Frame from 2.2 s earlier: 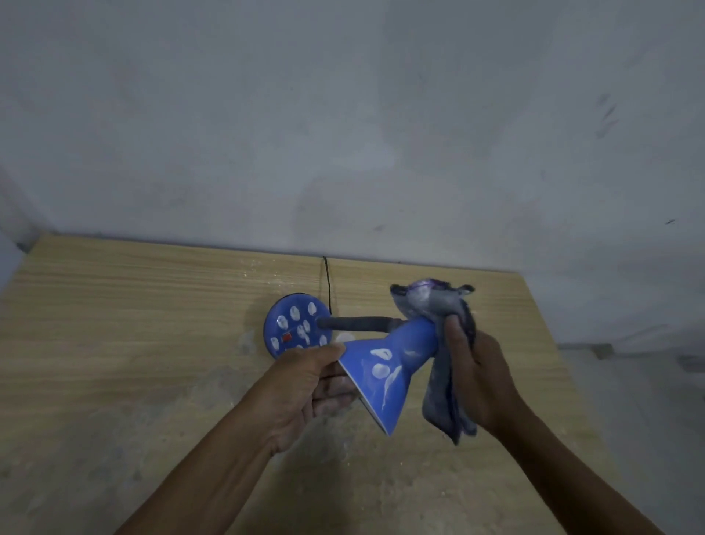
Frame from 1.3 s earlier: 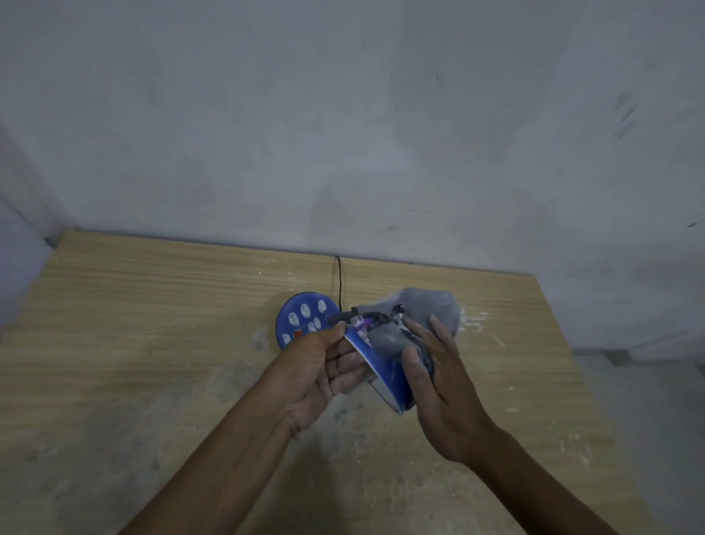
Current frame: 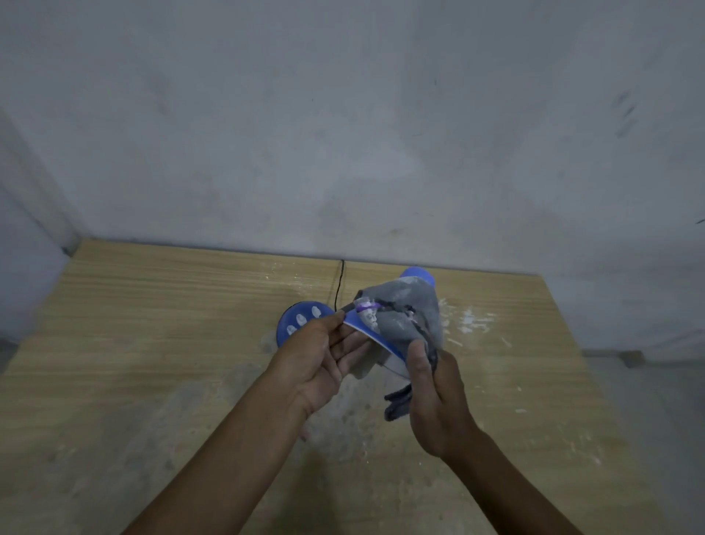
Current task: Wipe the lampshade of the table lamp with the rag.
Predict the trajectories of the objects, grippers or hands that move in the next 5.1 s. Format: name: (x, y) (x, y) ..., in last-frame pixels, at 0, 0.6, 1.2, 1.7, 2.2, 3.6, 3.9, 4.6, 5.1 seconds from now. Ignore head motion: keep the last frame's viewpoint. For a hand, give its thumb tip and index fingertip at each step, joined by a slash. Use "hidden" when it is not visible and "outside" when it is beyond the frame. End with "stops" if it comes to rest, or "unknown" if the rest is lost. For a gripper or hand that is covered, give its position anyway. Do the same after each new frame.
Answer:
blue table lamp: (368, 331) (382, 324) (371, 292) (362, 318) (329, 313) (364, 307) (371, 306) (366, 304) (366, 303)
gray rag with purple trim: (403, 320) (461, 358) (412, 377) (455, 293) (399, 335) (410, 274) (398, 324) (396, 301) (408, 335)
left hand: (349, 317)/(366, 319) (347, 319)/(358, 321) (327, 311)/(331, 317) (319, 322)/(334, 321) (298, 311)/(304, 313) (343, 324)/(355, 320) (350, 322)/(367, 320) (339, 315)/(353, 307) (341, 316)/(351, 307)
right hand: (408, 339)/(386, 320) (533, 325)/(481, 310) (472, 358)/(421, 346) (509, 279)/(461, 265) (443, 333)/(398, 319) (400, 285)/(398, 269) (385, 348)/(382, 317) (386, 306)/(381, 287) (389, 351)/(394, 334)

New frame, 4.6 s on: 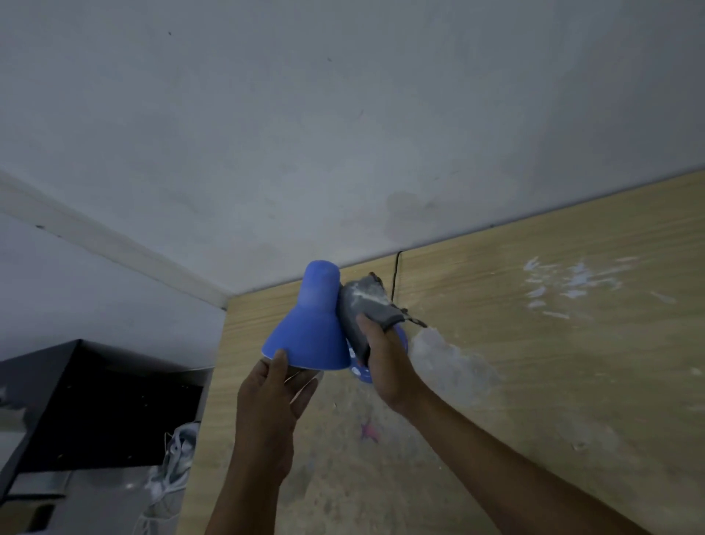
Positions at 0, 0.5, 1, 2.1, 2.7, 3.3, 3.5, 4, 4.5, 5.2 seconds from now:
blue table lamp: (313, 329) (316, 327) (314, 336) (342, 326) (384, 284) (363, 275) (347, 272) (342, 263) (341, 271) (347, 265)
gray rag with purple trim: (370, 309) (379, 347) (394, 352) (385, 421) (383, 429) (328, 387) (339, 365) (297, 326) (348, 297) (354, 319)
left hand: (280, 349)/(292, 338) (283, 348)/(293, 337) (258, 361)/(280, 379) (328, 283)/(342, 286) (327, 260)/(343, 267) (303, 263)/(314, 276) (287, 274)/(304, 287) (291, 277)/(303, 281) (291, 278)/(306, 277) (289, 273)/(308, 269)
right hand: (357, 318)/(347, 300) (355, 368)/(357, 349) (394, 353)/(387, 333) (403, 415)/(416, 388) (414, 417)/(397, 395) (353, 372)/(347, 358) (346, 357)/(356, 336) (275, 330)/(289, 307) (322, 305)/(342, 281) (366, 312)/(367, 293)

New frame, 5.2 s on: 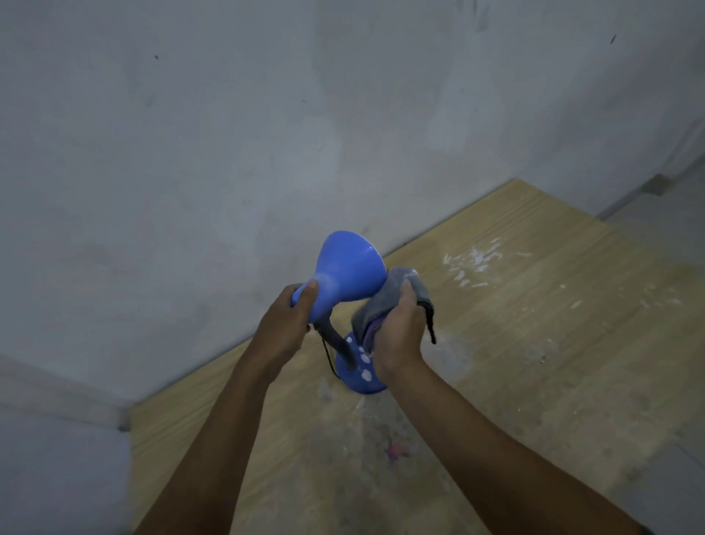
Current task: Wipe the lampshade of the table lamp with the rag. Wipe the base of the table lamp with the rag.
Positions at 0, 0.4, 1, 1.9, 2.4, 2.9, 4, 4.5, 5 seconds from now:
blue table lamp: (344, 274) (337, 274) (363, 302) (355, 334) stops
gray rag with purple trim: (390, 300) (387, 243) (497, 270) (481, 323) (462, 372) (497, 490) (470, 486) (472, 489) (474, 451)
left hand: (311, 280)/(315, 281) (324, 283)/(317, 290) (323, 315)/(335, 283) (291, 308)/(342, 259) (314, 428)/(307, 427) (426, 464)/(418, 447) (425, 485)/(432, 475) (432, 461)/(430, 438) (452, 447)/(446, 443)
right hand: (405, 284)/(392, 275) (399, 229)/(395, 221) (518, 249)/(510, 245) (515, 278)/(481, 282) (467, 339)/(449, 343) (508, 460)/(478, 454) (489, 471)/(468, 481) (464, 512)/(447, 476) (461, 461)/(443, 418)

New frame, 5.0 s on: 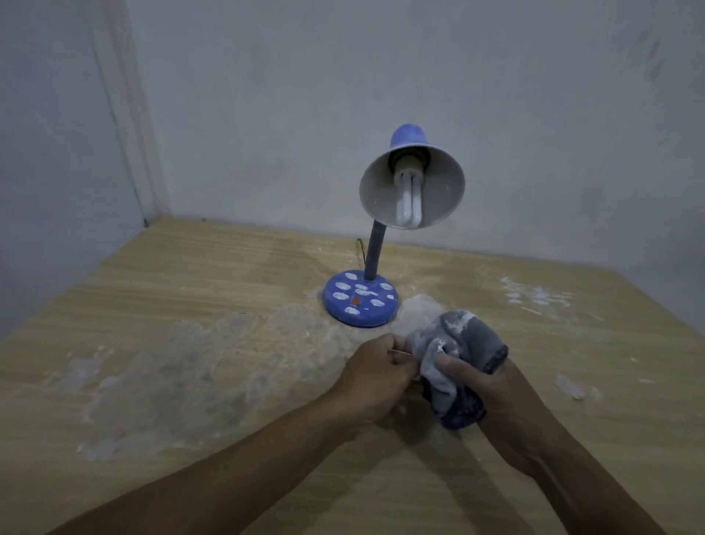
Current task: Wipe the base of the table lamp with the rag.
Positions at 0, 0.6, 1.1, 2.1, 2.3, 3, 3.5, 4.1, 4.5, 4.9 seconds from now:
blue table lamp: (403, 204) (403, 204) (414, 201) (419, 196) (419, 196) (418, 196) (418, 196) (425, 197) (432, 192) (433, 192)
gray rag with purple trim: (458, 362) (459, 333) (416, 274) (390, 279) (402, 280) (415, 285) (413, 292) (409, 305) (402, 288) (398, 301)
left hand: (432, 351)/(424, 356) (393, 308)/(407, 321) (361, 327)/(323, 273) (365, 323)/(337, 274) (365, 323)/(336, 274) (366, 323)/(336, 274) (365, 323)/(336, 274) (364, 325)/(337, 278) (365, 327)/(341, 282) (364, 326)/(340, 284)
right hand: (439, 355)/(442, 314) (452, 331)/(450, 307) (407, 278)/(403, 277) (404, 292)/(387, 288) (415, 284)/(396, 282) (421, 284)/(415, 291) (422, 293)/(423, 297) (419, 314)/(415, 320) (408, 290)/(408, 301) (405, 314)/(389, 312)

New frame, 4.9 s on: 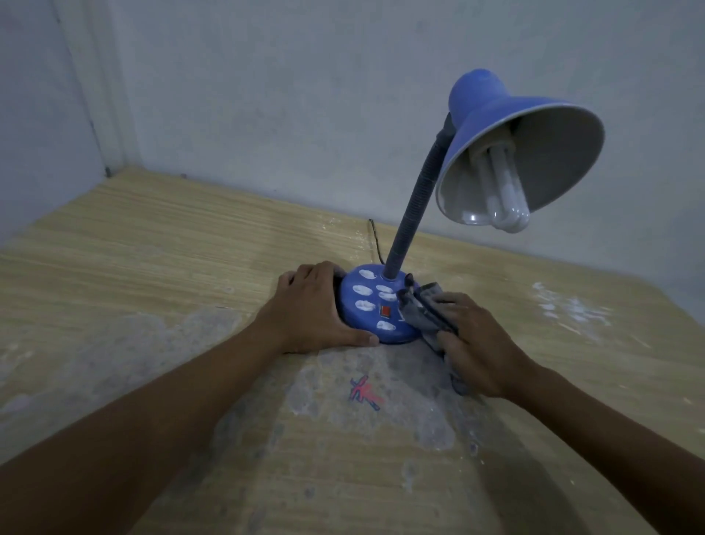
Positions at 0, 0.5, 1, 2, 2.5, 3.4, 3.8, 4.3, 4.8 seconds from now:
blue table lamp: (487, 173) (486, 172) (487, 173) (490, 173) (490, 173) (490, 171) (490, 171) (488, 172) (504, 179)
gray rag with purple trim: (427, 313) (424, 314) (417, 318) (399, 294) (407, 285) (400, 297) (405, 300) (480, 338) (497, 432)
left hand: (379, 340)/(350, 278) (373, 339)/(348, 276) (374, 339)/(348, 277) (373, 336)/(350, 278) (373, 337)/(348, 278) (374, 336)/(349, 279) (372, 336)/(349, 280) (376, 338)/(349, 278) (408, 407)/(441, 412)
right hand: (435, 332)/(413, 326) (422, 328)/(395, 308) (422, 340)/(399, 310) (409, 306)/(388, 290) (415, 275)/(405, 290) (406, 294)/(393, 304) (410, 298)/(393, 298) (485, 315)/(483, 321) (522, 396)/(480, 390)

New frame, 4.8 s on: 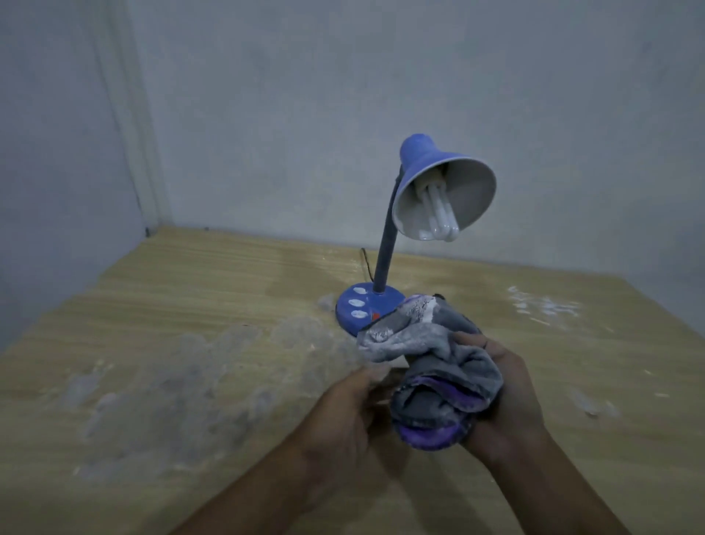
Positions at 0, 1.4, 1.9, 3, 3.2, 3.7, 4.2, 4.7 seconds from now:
blue table lamp: (427, 207) (427, 207) (427, 207) (437, 201) (437, 201) (438, 201) stops
gray rag with purple trim: (434, 366) (442, 389) (460, 362) (408, 307) (398, 309) (413, 321) (421, 346) (406, 337)
left hand: (386, 371)/(413, 376) (383, 351)/(384, 329) (420, 373)/(432, 367) (376, 339)/(343, 280) (376, 339)/(344, 281) (376, 339)/(346, 284) stops
right hand: (447, 341)/(422, 341) (468, 380)/(433, 358) (436, 356)/(428, 343) (402, 321)/(398, 324) (403, 329)/(400, 336) (408, 319)/(398, 333) (415, 314)/(410, 322) (396, 322)/(391, 329)

